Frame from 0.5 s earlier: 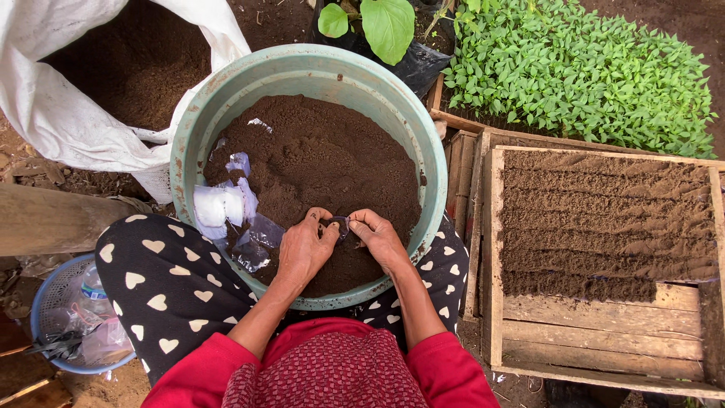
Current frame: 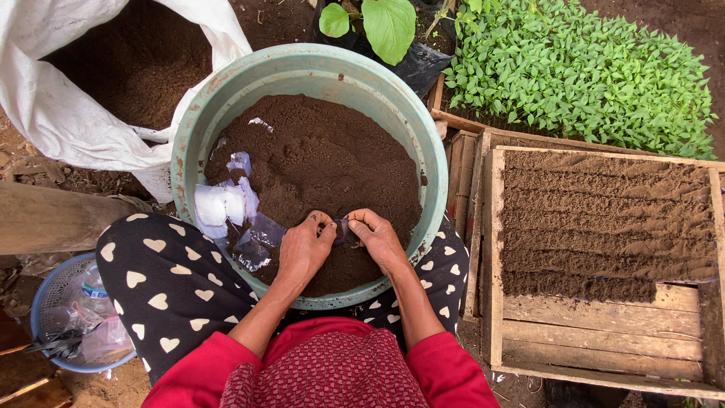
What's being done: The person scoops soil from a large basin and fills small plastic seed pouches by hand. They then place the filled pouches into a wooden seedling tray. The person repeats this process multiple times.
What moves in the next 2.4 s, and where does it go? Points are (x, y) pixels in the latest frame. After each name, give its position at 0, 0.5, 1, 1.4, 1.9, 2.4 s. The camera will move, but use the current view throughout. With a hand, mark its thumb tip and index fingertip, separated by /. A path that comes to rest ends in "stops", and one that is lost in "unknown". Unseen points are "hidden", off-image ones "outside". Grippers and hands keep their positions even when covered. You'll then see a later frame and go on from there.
left hand: (329, 227)/(329, 228) (324, 226)/(328, 226) (324, 226)/(328, 226) (325, 225)/(329, 222) (324, 227)/(322, 211) (326, 232)/(323, 212)
right hand: (352, 223)/(347, 219) (367, 213)/(361, 210) (351, 201)/(364, 197) (378, 177)/(364, 183) (343, 173)/(339, 168) (339, 211)/(330, 205)

